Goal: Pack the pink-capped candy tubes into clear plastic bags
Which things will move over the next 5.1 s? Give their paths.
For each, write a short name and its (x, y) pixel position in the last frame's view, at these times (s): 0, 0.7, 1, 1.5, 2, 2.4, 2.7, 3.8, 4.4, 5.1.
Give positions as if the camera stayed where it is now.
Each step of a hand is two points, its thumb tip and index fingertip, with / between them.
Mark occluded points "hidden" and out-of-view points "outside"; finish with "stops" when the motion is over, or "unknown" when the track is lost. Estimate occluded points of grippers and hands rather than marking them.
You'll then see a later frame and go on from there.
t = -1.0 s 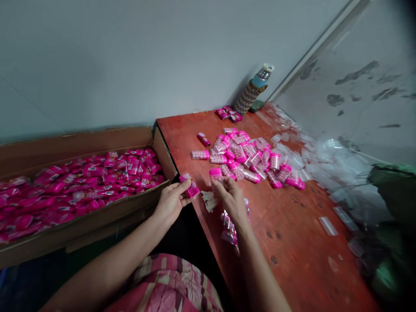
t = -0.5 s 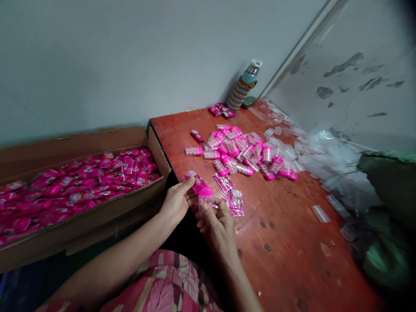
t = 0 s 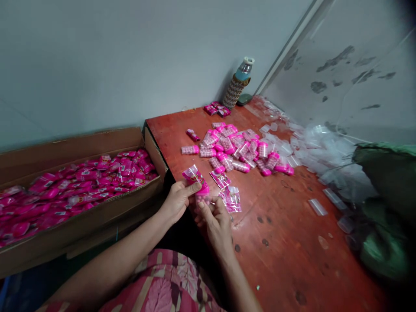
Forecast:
pink-capped candy tube: (203, 197) (204, 198) (206, 194) (191, 185) hidden hidden hidden hidden hidden hidden
pink printed plastic sleeve: (194, 178) (201, 181) (204, 183) (183, 177) hidden hidden hidden hidden hidden hidden
pink-capped candy tube: (217, 166) (217, 166) (217, 166) (217, 166) (217, 166) (217, 166) (217, 166) (217, 166) (213, 178) (206, 198)
pink printed plastic sleeve: hidden hidden hidden hidden hidden hidden (226, 218) (220, 197) (195, 190) (196, 180)
left hand: (202, 184)/(201, 186) (207, 191)/(206, 197) (210, 194)/(210, 202) (190, 186)/(193, 188) (223, 219)/(227, 206) (223, 219)/(226, 214) (221, 218)/(229, 216) unknown
right hand: (202, 202)/(204, 200) (204, 203)/(204, 200) (204, 201)/(209, 198) (201, 200)/(205, 196) (248, 210)/(246, 210) (248, 212)/(245, 213) (245, 215)/(241, 216) (227, 198)/(230, 193) (221, 168)/(209, 162) (205, 202)/(204, 206)

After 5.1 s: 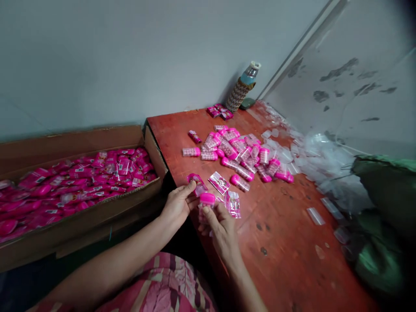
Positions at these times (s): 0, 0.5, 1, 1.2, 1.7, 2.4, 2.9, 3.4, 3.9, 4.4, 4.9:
pink-capped candy tube: (207, 204) (210, 206) (210, 210) (211, 211) (211, 213) (211, 212) (204, 204) hidden hidden hidden hidden
pink printed plastic sleeve: (198, 185) (206, 189) (211, 186) (211, 188) (212, 192) (211, 195) (202, 195) hidden hidden hidden hidden
pink-capped candy tube: (240, 183) (240, 183) (240, 183) (240, 183) (240, 183) (240, 183) (240, 183) (240, 183) (240, 183) (240, 183) (251, 188)
pink printed plastic sleeve: hidden hidden hidden hidden hidden hidden hidden (222, 227) (227, 220) (219, 212) (206, 196)
left hand: (196, 183)/(195, 187) (210, 194)/(208, 195) (216, 201)/(213, 208) (217, 202)/(214, 208) (215, 204)/(215, 215) (218, 205)/(215, 214) (199, 202)/(199, 206) (221, 231)/(224, 213) (222, 226)/(230, 218) (220, 212)/(217, 217) (210, 194)/(207, 198)
right hand: (206, 208)/(204, 212) (208, 211)/(205, 214) (211, 211)/(207, 215) (211, 212)/(208, 216) (212, 213)/(208, 219) (209, 220)/(211, 216) (211, 219)/(219, 211) (245, 222)/(241, 226) (236, 218)/(238, 211) (239, 191)/(238, 186) (245, 192)/(242, 192)

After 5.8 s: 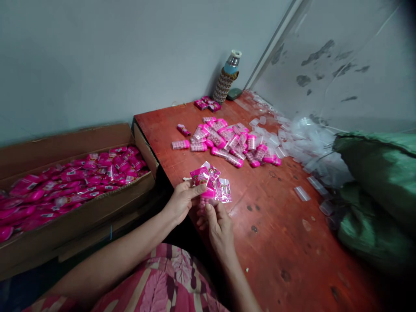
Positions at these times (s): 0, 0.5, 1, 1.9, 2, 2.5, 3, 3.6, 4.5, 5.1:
pink-capped candy tube: (235, 160) (235, 160) (235, 160) (235, 160) (235, 160) (235, 160) (234, 159) (235, 169) (198, 191) (199, 191)
pink printed plastic sleeve: hidden hidden hidden (214, 208) (214, 208) (219, 194) (207, 188) (194, 181) (188, 175) (193, 173)
left hand: (206, 185)/(205, 185) (212, 194)/(209, 203) (211, 195)/(211, 202) (210, 208)/(214, 202) (210, 207)/(215, 203) (215, 202)/(218, 190) unknown
right hand: (208, 204)/(204, 206) (211, 205)/(205, 209) (211, 207)/(214, 201) (231, 205)/(228, 208) (231, 205)/(228, 209) (226, 195)/(229, 189) (233, 162)/(233, 157) (230, 169)/(237, 169) (197, 197)/(197, 196) (198, 199)/(199, 197)

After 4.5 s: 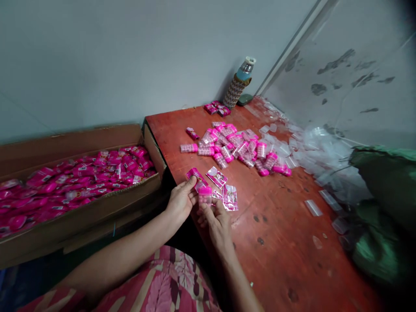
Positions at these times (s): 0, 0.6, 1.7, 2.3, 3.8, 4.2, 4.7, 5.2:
pink-capped candy tube: (205, 197) (207, 196) (151, 169) hidden hidden hidden hidden hidden
pink printed plastic sleeve: (196, 179) (201, 178) (148, 166) hidden hidden hidden hidden hidden
pink-capped candy tube: (220, 160) (220, 160) (220, 160) (220, 160) (220, 160) (220, 160) (219, 157) (198, 188)
pink printed plastic sleeve: hidden hidden hidden (219, 215) (204, 199) (195, 193) (185, 176) (190, 173)
left hand: (197, 178)/(195, 180) (208, 187)/(206, 192) (152, 173)/(171, 175) (217, 216)/(221, 210) (207, 199)/(206, 204) (197, 193)/(196, 198) (184, 176)/(185, 177) (189, 174)/(190, 176)
right hand: (204, 203)/(204, 202) (205, 205)/(205, 203) (206, 204)/(209, 204) (243, 212)/(240, 217) (224, 203)/(228, 199) (232, 167)/(230, 167) (217, 164)/(222, 167) (200, 193)/(198, 194)

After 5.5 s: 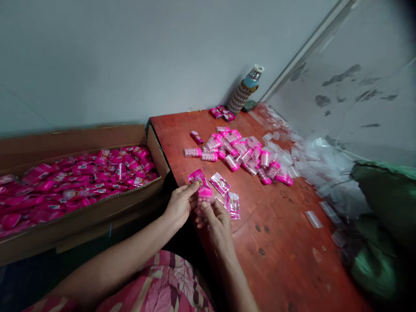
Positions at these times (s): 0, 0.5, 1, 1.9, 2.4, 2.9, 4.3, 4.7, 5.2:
pink-capped candy tube: (205, 198) (205, 198) (206, 202) (160, 165) hidden hidden hidden hidden hidden
pink printed plastic sleeve: (197, 180) (200, 179) (205, 185) (158, 160) hidden hidden hidden hidden hidden
pink-capped candy tube: (192, 153) (192, 153) (192, 153) (192, 153) (192, 153) (192, 153) (202, 168) (193, 199) (196, 199)
pink printed plastic sleeve: hidden hidden hidden hidden (226, 223) (225, 207) (170, 187) (183, 184) (191, 183)
left hand: (199, 183)/(200, 189) (205, 187)/(205, 194) (208, 193)/(207, 203) (162, 173)/(172, 174) (223, 225)/(232, 219) (224, 211)/(225, 197) (171, 182)/(170, 183) (182, 182)/(182, 183) (196, 191)/(196, 190)
right hand: (204, 203)/(201, 204) (203, 203)/(202, 202) (207, 203)/(203, 207) (226, 201)/(225, 204) (243, 216)/(239, 219) (231, 203)/(234, 196) (199, 176)/(199, 179) (189, 204)/(187, 210) (192, 205)/(190, 210)

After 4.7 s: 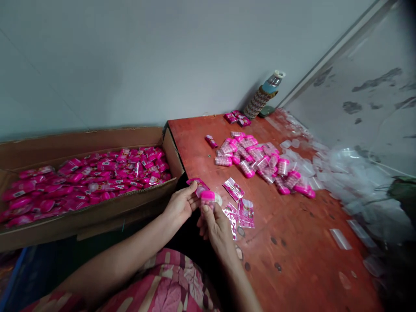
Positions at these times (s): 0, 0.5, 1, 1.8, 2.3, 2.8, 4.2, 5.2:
pink-capped candy tube: (207, 202) (211, 202) (213, 201) (161, 163) hidden hidden hidden hidden
pink printed plastic sleeve: (198, 186) (208, 185) (211, 188) (160, 160) hidden hidden hidden hidden
pink-capped candy tube: (246, 169) (246, 169) (246, 169) (246, 169) (246, 169) (246, 169) (248, 175) (223, 208)
pink printed plastic sleeve: hidden hidden hidden hidden (235, 225) (240, 214) (207, 189) (220, 189)
left hand: (197, 183)/(198, 185) (212, 194)/(212, 193) (217, 200)/(215, 209) (173, 173)/(184, 174) (232, 227)/(236, 222) (239, 221)/(242, 206) (208, 184)/(206, 187) (226, 196)/(222, 198)
right hand: (204, 207)/(202, 212) (207, 208)/(204, 212) (210, 208)/(207, 214) (233, 206)/(234, 211) (257, 222)/(255, 228) (250, 215)/(254, 210) (244, 177)/(247, 181) (221, 213)/(220, 215)

